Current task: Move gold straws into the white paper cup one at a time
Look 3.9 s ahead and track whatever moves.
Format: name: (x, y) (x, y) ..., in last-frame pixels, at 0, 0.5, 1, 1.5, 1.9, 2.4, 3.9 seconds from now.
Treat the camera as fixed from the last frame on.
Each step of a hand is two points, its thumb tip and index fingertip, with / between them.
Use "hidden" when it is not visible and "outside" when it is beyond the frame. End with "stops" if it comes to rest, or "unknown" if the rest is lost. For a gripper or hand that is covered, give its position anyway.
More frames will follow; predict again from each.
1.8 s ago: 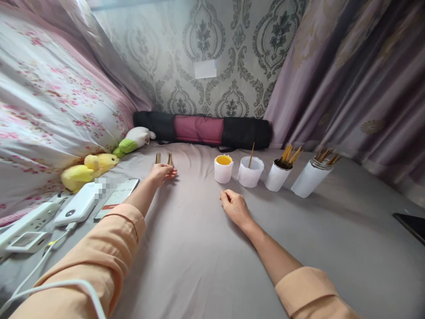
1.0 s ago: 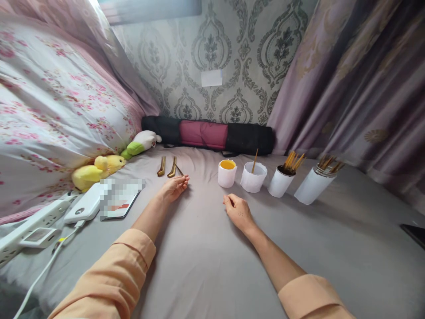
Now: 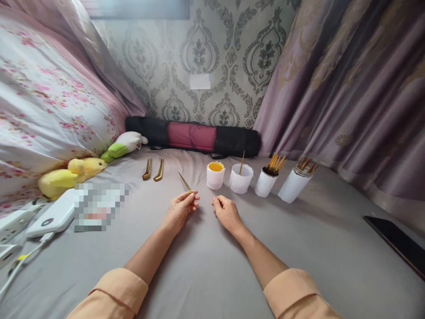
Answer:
gold metal straw: (187, 184) (190, 184) (191, 177) (201, 175) (212, 180) (214, 197) (222, 191)
left hand: (196, 195)/(197, 192) (201, 198)/(203, 196) (199, 200)/(203, 198) (202, 204)/(207, 200) (202, 207)/(207, 205) (202, 210)/(209, 206) (204, 209)/(208, 210)
right hand: (215, 198)/(213, 206) (215, 198)/(212, 205) (214, 198)/(210, 201) (215, 197)/(211, 197) (217, 195)/(212, 195) stops

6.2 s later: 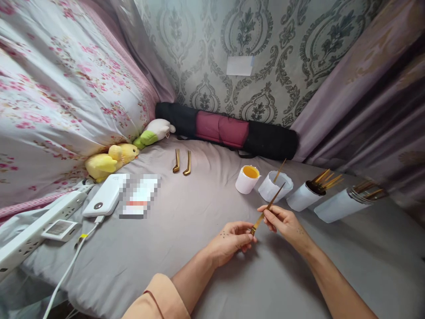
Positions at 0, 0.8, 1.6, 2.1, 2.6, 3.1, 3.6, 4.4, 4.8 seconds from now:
gold metal straw: (268, 208) (267, 210) (270, 212) (292, 200) (313, 175) (310, 169) (298, 173) (288, 177) (284, 177)
left hand: (256, 237)/(257, 228) (255, 237)/(257, 229) (257, 237)/(256, 228) (246, 223)/(248, 220) (239, 218)/(242, 213) stops
right hand: (266, 212)/(258, 209) (286, 189)/(276, 190) (296, 186)/(289, 189) (325, 176)/(319, 181) (360, 149)/(352, 159) (339, 144)/(333, 151) (316, 152)/(311, 156) (298, 161)/(294, 164) (294, 162)/(290, 165)

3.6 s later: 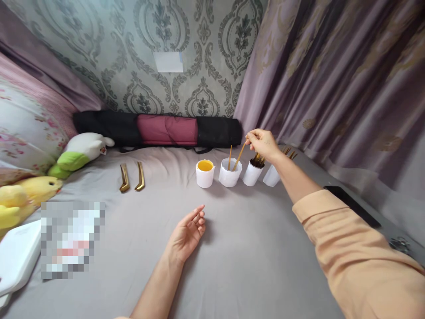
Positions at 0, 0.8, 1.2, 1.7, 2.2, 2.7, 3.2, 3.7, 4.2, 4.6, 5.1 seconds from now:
gold metal straw: (240, 155) (236, 160) (234, 161) (233, 161) stops
left hand: (199, 212)/(203, 206) (200, 213)/(203, 207) (200, 213)/(203, 206) (200, 212)/(203, 206) (199, 212)/(202, 206) (200, 212)/(202, 206) (199, 212)/(201, 206) (198, 212)/(201, 206) (191, 208)/(193, 203) (179, 199)/(180, 196) (167, 192)/(164, 194)
right hand: (247, 134)/(246, 138) (239, 144)/(237, 147) (237, 146)/(235, 149) (237, 146)/(234, 149) (237, 146)/(235, 148) (238, 147)/(236, 148) (244, 152)/(240, 160) (223, 184)/(221, 191) (209, 200)/(206, 207) stops

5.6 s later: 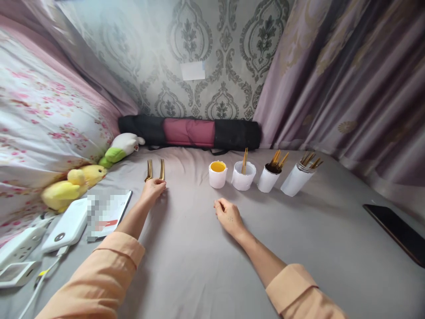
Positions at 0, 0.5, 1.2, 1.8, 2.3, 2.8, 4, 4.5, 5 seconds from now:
left hand: (167, 184)/(167, 184) (156, 181)/(157, 180) (161, 178)/(160, 179) stops

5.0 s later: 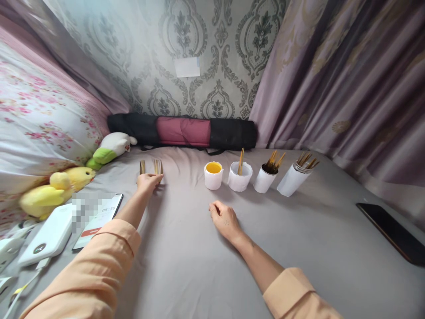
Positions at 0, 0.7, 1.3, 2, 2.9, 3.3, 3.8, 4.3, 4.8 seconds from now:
gold metal straw: (156, 168) (164, 169) (169, 175) (180, 183) (193, 190) (205, 195) (215, 200) stops
left hand: (164, 175)/(161, 178) (167, 176)/(167, 176) (176, 186)/(176, 181) (189, 198)/(189, 192) (200, 215)/(204, 207) (207, 221)/(213, 213) (213, 228)/(221, 220) (212, 227)/(221, 227) (213, 226)/(221, 228)
right hand: (213, 205)/(210, 212) (213, 205)/(210, 212) (213, 205)/(211, 212) (213, 202)/(211, 208) (218, 196)/(212, 203) (220, 195)/(213, 198) (223, 191)/(215, 196) (221, 193)/(215, 197) (220, 194)/(211, 197)

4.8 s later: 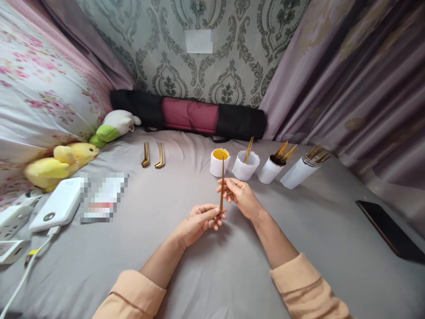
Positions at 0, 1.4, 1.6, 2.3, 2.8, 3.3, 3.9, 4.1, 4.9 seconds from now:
gold metal straw: (222, 186) (224, 185) (224, 186) (227, 185) (229, 184) (230, 185) (247, 167) (253, 160) (269, 140)
left hand: (219, 210)/(226, 212) (215, 213)/(220, 202) (216, 215)/(220, 201) (217, 216)/(220, 202) (218, 216)/(220, 203) (218, 214)/(220, 203) (214, 208)/(217, 202) stops
right hand: (229, 179)/(219, 182) (226, 184)/(220, 181) (226, 184)/(221, 180) (236, 168)/(235, 161) (241, 161)/(239, 157) (243, 159)/(242, 157) (266, 143)/(266, 143) (275, 136)/(276, 135) (296, 119)/(295, 117)

